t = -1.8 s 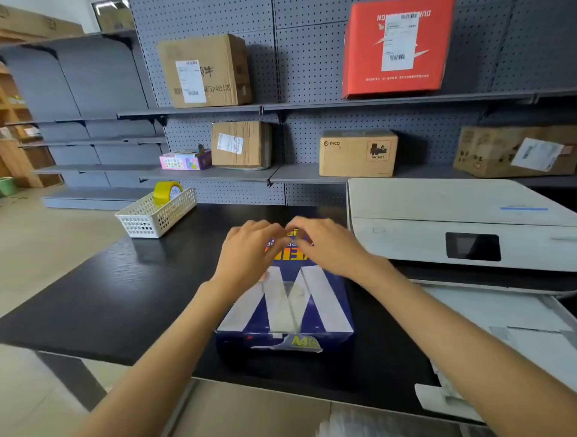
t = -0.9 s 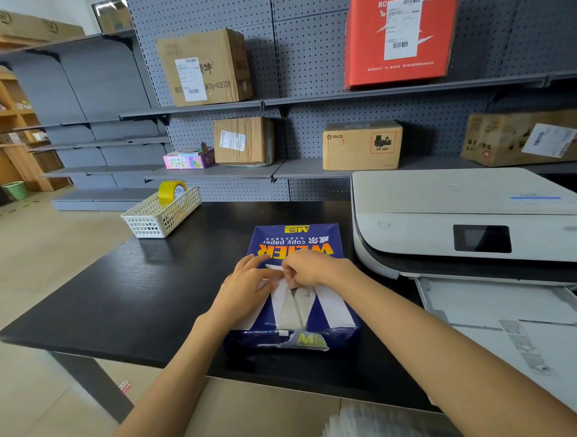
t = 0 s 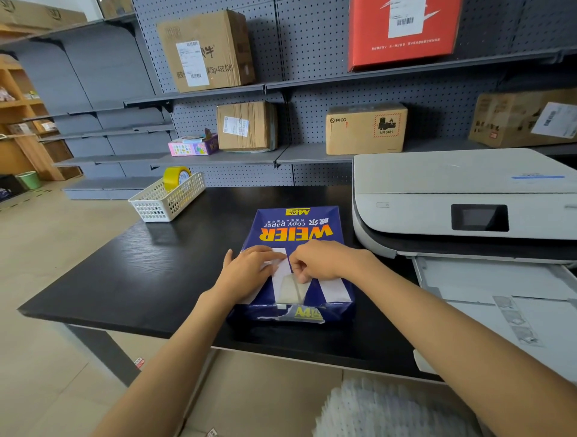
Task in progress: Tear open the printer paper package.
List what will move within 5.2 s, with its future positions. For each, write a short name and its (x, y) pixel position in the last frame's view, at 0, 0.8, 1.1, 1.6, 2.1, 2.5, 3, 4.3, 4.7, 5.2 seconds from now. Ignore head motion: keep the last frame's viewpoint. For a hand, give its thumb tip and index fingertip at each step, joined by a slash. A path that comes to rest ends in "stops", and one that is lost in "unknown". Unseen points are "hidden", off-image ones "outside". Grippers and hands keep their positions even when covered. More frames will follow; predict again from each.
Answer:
blue copy paper package: (294, 257) (294, 258) (294, 258) (297, 258) (301, 259) (306, 264) (306, 266) (300, 276) (299, 278) (299, 272)
strip of sealing tape: (293, 287) (290, 295) (290, 296) (290, 299) (294, 305) (290, 306) (296, 313) (295, 369) (313, 370) (313, 370)
left hand: (276, 259)/(282, 251) (276, 259)/(283, 254) (276, 260)/(282, 254) (276, 260)/(282, 253) (283, 272)/(291, 270) (280, 279)/(286, 275) (279, 279)/(283, 274) (286, 329)/(281, 304) (279, 328)/(274, 303) (256, 304)/(265, 299)
right hand: (304, 276)/(301, 276) (308, 293)/(307, 296) (305, 299)/(306, 303) (317, 302)/(312, 310) (316, 308)/(315, 319) (326, 319)/(317, 335) (316, 347)/(315, 359) outside (307, 338)/(292, 311) (317, 293)/(312, 295)

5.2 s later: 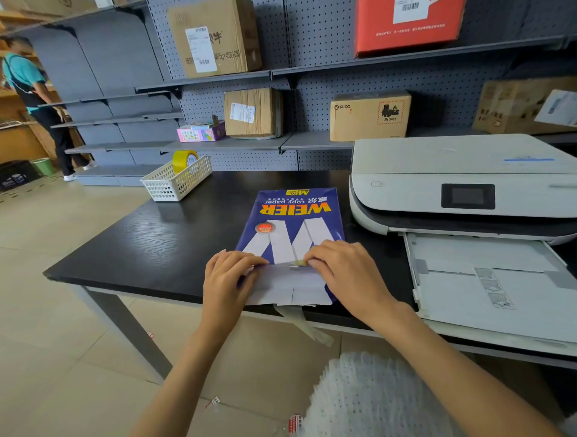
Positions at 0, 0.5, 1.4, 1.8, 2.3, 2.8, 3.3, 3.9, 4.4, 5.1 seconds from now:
left hand: (255, 267)/(263, 264) (264, 266)/(260, 264) (230, 285)/(248, 265) (221, 292)/(237, 273) (240, 282)/(258, 283) (276, 279)/(281, 271) (278, 279)/(282, 270) (280, 276)/(284, 267) (278, 268)/(283, 266) (284, 291)/(284, 283)
right hand: (310, 257)/(305, 261) (301, 263)/(304, 258) (333, 283)/(316, 264) (343, 292)/(322, 269) (340, 278)/(296, 277) (297, 276)/(293, 263) (292, 269)/(290, 258) (293, 266)/(290, 254) (296, 260)/(295, 263) (302, 289)/(304, 288)

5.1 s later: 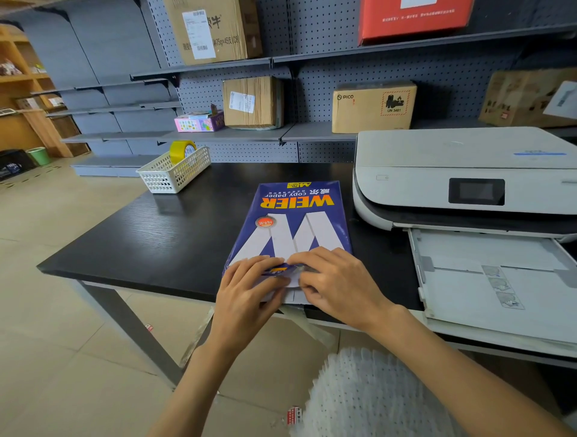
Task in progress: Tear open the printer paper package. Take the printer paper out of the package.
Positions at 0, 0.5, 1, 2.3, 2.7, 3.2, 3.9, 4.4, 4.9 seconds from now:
white printer paper: (293, 278) (287, 298) (286, 307) (295, 307) (296, 321) (296, 361) (299, 358) (300, 389) outside
left hand: (285, 288)/(285, 280) (281, 310)/(282, 305) (279, 338)/(285, 333) (250, 299)/(226, 300) (248, 316)/(224, 312) (246, 342)/(240, 330) (256, 324)/(254, 309) (252, 348)/(250, 326) (234, 405)/(239, 374)
right hand: (304, 287)/(306, 285) (306, 309)/(307, 310) (308, 334)/(308, 336) (333, 301)/(361, 283) (335, 318)/(358, 285) (343, 373)/(364, 344) (340, 312)/(344, 299) (340, 341)/(343, 318) (339, 405)/(331, 357)

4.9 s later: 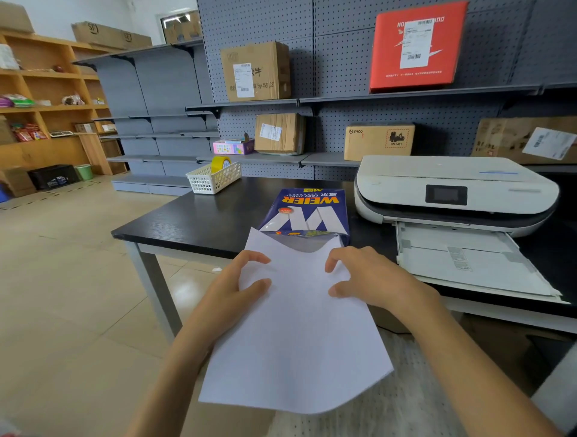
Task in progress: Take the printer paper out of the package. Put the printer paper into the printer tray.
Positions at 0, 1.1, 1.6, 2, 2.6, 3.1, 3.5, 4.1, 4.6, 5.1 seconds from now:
white printer paper: (299, 315) (378, 284) (452, 287) (479, 293) (474, 292) (479, 288) (477, 282) (470, 273) (464, 265) (460, 262)
left hand: (266, 278)/(270, 260) (349, 251)/(350, 235) (418, 253)/(420, 239) (437, 256)/(430, 247) (427, 261)/(412, 251) (432, 257)/(415, 247) (431, 252)/(413, 243) (425, 247)/(412, 239) (421, 239)/(409, 231) (427, 229)/(413, 224)
right hand: (329, 288)/(327, 267) (415, 263)/(420, 231) (489, 278)/(506, 259) (533, 280)/(543, 268) (547, 279)/(541, 283) (558, 281)/(556, 283) (547, 272)/(552, 273) (530, 257)/(538, 260) (516, 244)/(518, 239) (494, 233)/(510, 236)

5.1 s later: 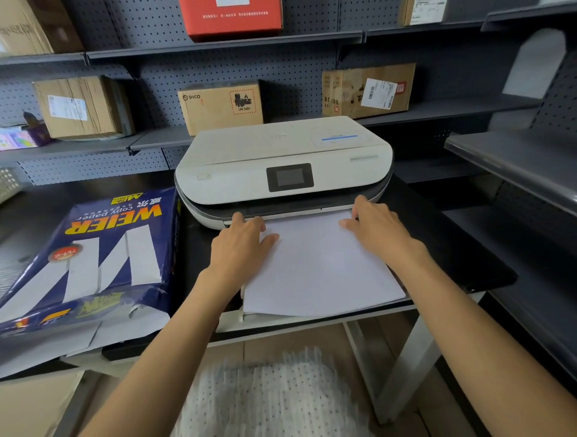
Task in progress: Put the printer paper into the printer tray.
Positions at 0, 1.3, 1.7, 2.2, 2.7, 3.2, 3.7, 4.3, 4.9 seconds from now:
left hand: (275, 231)/(261, 225) (288, 277)/(274, 264) (298, 311)/(288, 278) (296, 311)/(287, 283) (295, 302)/(287, 280) (293, 302)/(291, 279) (290, 296)/(297, 267) (275, 271)/(266, 242) (234, 246)/(243, 238)
right hand: (344, 218)/(359, 216) (307, 269)/(309, 253) (308, 307)/(302, 284) (314, 308)/(308, 287) (313, 302)/(307, 282) (314, 301)/(306, 278) (312, 294)/(303, 272) (326, 258)/(322, 242) (390, 229)/(368, 220)

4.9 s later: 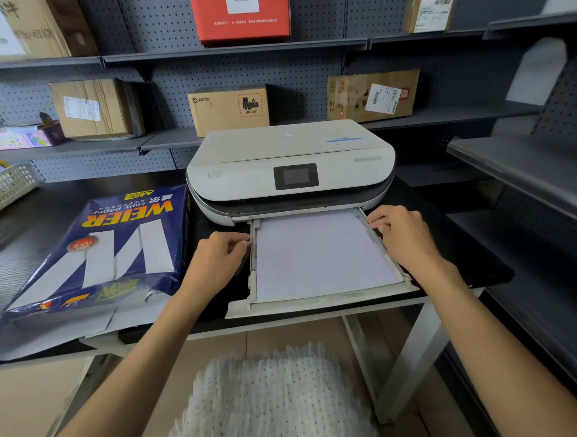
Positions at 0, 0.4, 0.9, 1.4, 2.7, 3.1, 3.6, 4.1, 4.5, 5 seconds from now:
left hand: (242, 240)/(250, 233) (240, 239)/(250, 234) (238, 240)/(250, 235) (239, 241)/(251, 237) (242, 241)/(255, 234) (239, 241)/(256, 233) (249, 255)/(273, 256) (276, 288)/(297, 292) (291, 327)/(297, 290) (287, 299)/(299, 271)
right hand: (391, 227)/(371, 218) (384, 225)/(371, 220) (382, 226)/(371, 222) (378, 223)/(371, 219) (381, 224)/(369, 220) (371, 222)/(359, 220) (330, 255)/(319, 258) (319, 283)/(308, 290) (309, 325)/(305, 289) (308, 298)/(306, 275)

